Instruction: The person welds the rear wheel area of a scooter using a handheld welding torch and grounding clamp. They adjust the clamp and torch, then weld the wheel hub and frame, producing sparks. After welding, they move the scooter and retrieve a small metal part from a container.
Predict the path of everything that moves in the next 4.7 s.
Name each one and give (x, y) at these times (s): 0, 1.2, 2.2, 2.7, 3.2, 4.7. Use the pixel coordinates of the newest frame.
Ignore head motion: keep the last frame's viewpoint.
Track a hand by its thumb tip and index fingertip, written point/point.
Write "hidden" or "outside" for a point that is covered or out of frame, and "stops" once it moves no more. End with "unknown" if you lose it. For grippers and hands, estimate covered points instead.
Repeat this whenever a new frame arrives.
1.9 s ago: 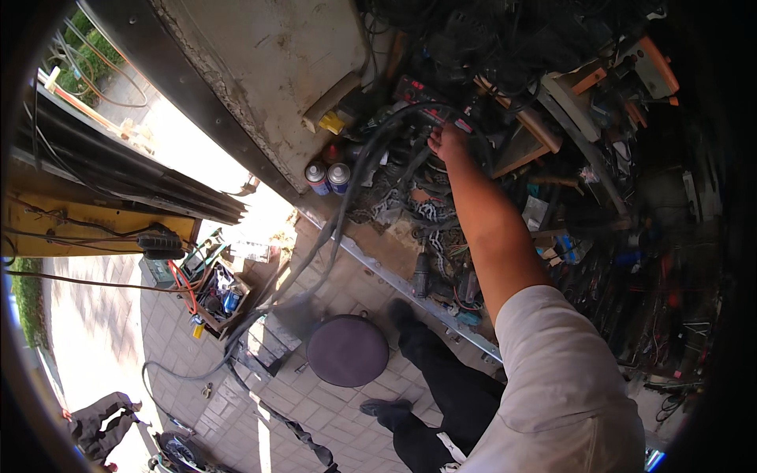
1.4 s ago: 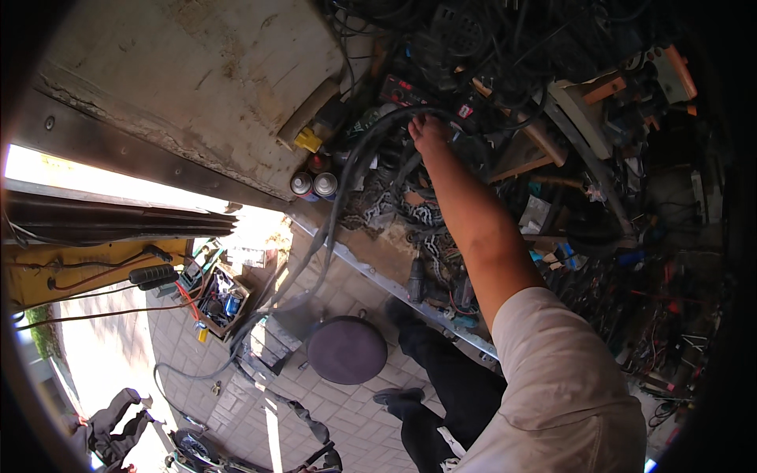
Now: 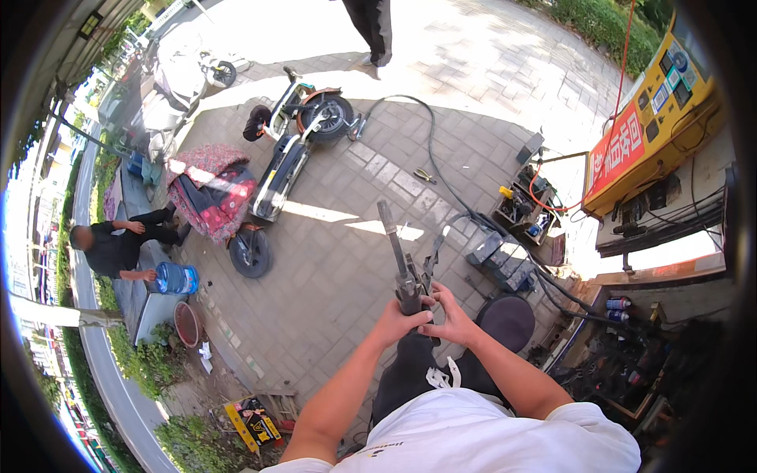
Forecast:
black welding torch: (406, 287) (313, 140) (302, 137) (318, 130) (325, 143) (330, 134)
large black-handled pliers: (428, 281) (354, 121) (357, 121) (368, 129) (369, 132) (341, 130)
left hand: (429, 315)/(430, 301) (325, 144)/(327, 148) (312, 137)/(311, 141) (326, 133)/(325, 137) (329, 149)/(327, 150) (331, 136)/(337, 135)
right hand: (420, 333)/(427, 291) (359, 119)/(344, 123) (350, 129)/(351, 131) (360, 140)/(361, 139) (362, 142)/(363, 143) (339, 133)/(333, 140)

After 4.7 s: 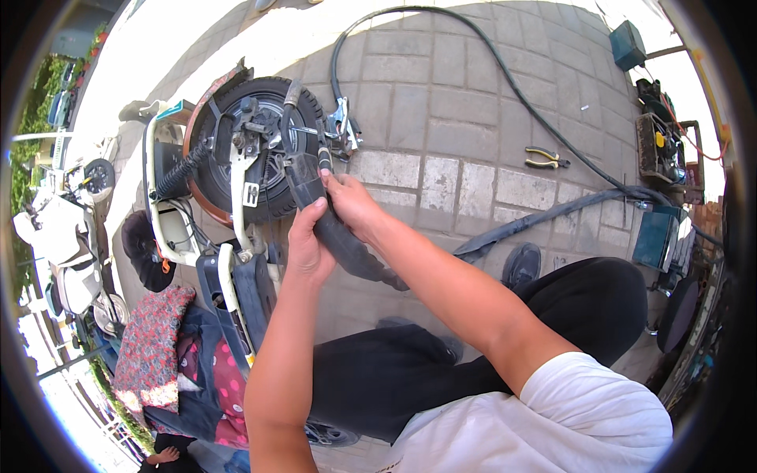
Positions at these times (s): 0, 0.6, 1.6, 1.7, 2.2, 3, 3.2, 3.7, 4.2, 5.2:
black welding torch: (307, 192) (394, 157) (503, 89) (495, 89) (486, 94) (440, 122) (426, 142) (406, 165) (398, 153) (394, 152)
large black-handled pliers: (324, 154) (336, 172) (323, 179) (319, 177) (328, 182) (328, 178) (328, 175) (325, 174) stops
left hand: (316, 200)/(326, 180) (340, 173)/(345, 180) (316, 187)/(330, 186) (318, 187)/(330, 182) (344, 197)/(344, 195) (342, 200)/(343, 200) (342, 200)/(342, 201) (337, 201)/(339, 202) (337, 200)/(339, 201) (336, 196)/(335, 214)
right hand: (325, 169)/(319, 194) (383, 178)/(384, 168) (503, 105)/(501, 111) (496, 106)/(495, 113) (483, 116)/(486, 125) (431, 143)/(438, 147) (419, 156)/(430, 167) (401, 174)/(423, 184) (392, 163)/(417, 177) (387, 161)/(409, 175)

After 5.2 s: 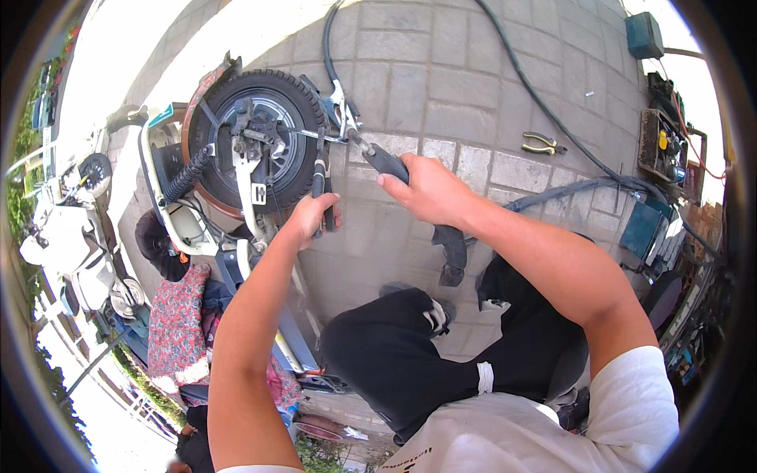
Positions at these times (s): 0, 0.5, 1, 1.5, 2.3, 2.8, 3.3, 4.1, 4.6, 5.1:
black welding torch: (388, 166) (460, 134) (456, 124) (471, 139) (472, 151) (449, 163) (440, 183) outside outside outside
large black-handled pliers: (321, 174) (325, 188) (351, 191) (354, 182) (355, 188) (357, 182) (358, 181) (376, 177) (367, 164) (365, 168)
left hand: (336, 193)/(335, 208) (341, 205)/(344, 207) (376, 211)/(379, 208) (387, 193)/(387, 191) (378, 197)/(374, 189) (379, 188)/(378, 185) (380, 191)/(380, 189) (390, 192)/(377, 184) (383, 186)/(374, 182) (381, 185)/(372, 183)
right hand: (382, 179)/(403, 184) (443, 133)/(454, 149) (437, 130)/(454, 142) (456, 148)/(472, 159) (455, 160)/(470, 170) (429, 174)/(449, 183) (427, 192)/(451, 196) outside outside (473, 4)/outside

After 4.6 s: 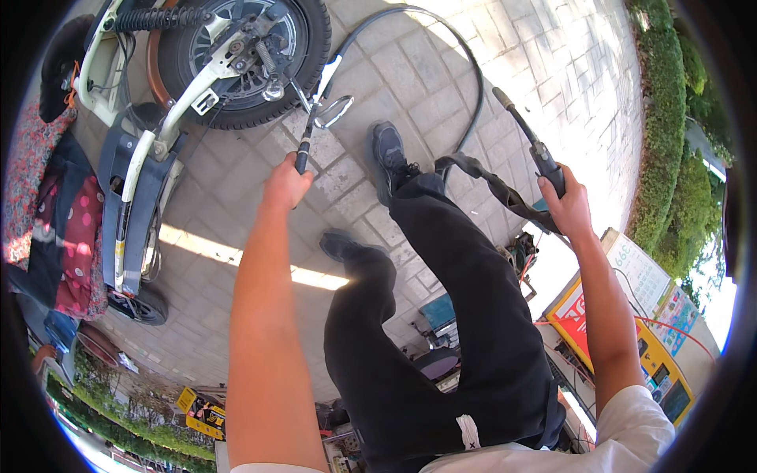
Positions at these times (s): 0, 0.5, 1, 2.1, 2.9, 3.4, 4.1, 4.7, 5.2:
black welding torch: (549, 169) (502, 145) (450, 170) (415, 126) (409, 126) (408, 127) (407, 127) (407, 137) (426, 176)
right hand: (541, 179)/(550, 165) (495, 157)/(504, 142) (450, 183)/(455, 186) (410, 120)/(416, 136) (403, 122)/(408, 137) (401, 125)/(411, 137) (405, 127)/(417, 137) (410, 137)/(414, 144) (428, 180)/(425, 174)

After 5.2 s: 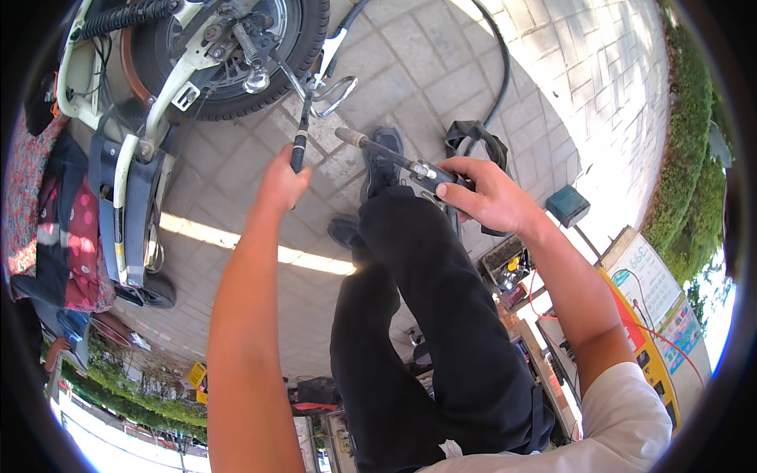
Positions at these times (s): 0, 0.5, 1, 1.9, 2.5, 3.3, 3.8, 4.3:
black welding torch: (440, 182) (404, 218) (363, 228) (306, 221) (226, 221) (326, 212) (342, 206) (341, 197)
large black-handled pliers: (299, 142) (299, 146) (290, 126) (227, 196) (249, 254) (249, 254) hidden hidden
small yellow-handled pliers: hidden hidden (431, 206) (431, 206) (432, 206) (428, 280) stops
left hand: (305, 168)/(297, 150) (304, 170)/(298, 159) (301, 165)/(296, 159) (235, 205)/(227, 192) (221, 211)/(236, 207) (334, 211)/(336, 191) (342, 171)/(352, 179) (336, 157)/(349, 170)
right hand: (441, 189)/(440, 177) (404, 229)/(409, 202) (364, 248)/(375, 217) (312, 236)/(310, 214) (434, 199)/(451, 191) (314, 243)/(324, 197) (343, 210)/(331, 196) (344, 203)/(331, 197)

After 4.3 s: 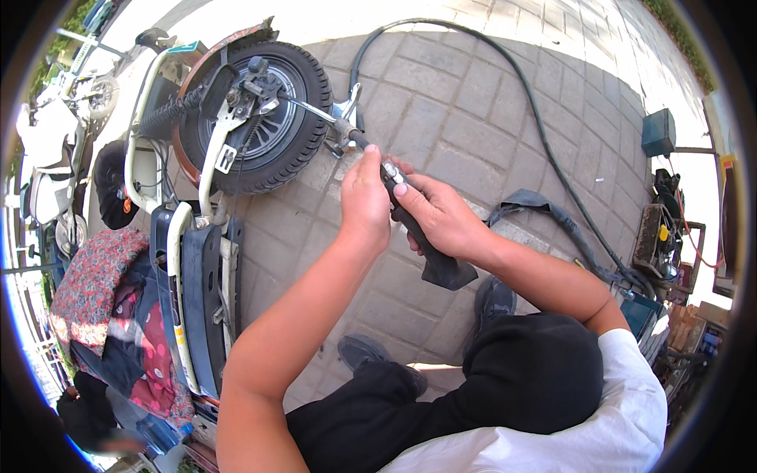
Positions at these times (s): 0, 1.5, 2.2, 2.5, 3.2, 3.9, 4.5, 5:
black welding torch: (401, 195) (395, 207) (390, 199) (391, 202) stops
left hand: (369, 147)/(396, 164) (366, 164)/(391, 179) (360, 157)/(387, 171) (361, 160)/(388, 174) (360, 159)/(388, 173) (361, 165)/(388, 179) stops
right hand: (398, 186)/(391, 203) (389, 210)/(388, 209) (384, 204)/(382, 204) (384, 207)/(384, 206) (382, 204)/(383, 202) (385, 213)/(386, 210) stops

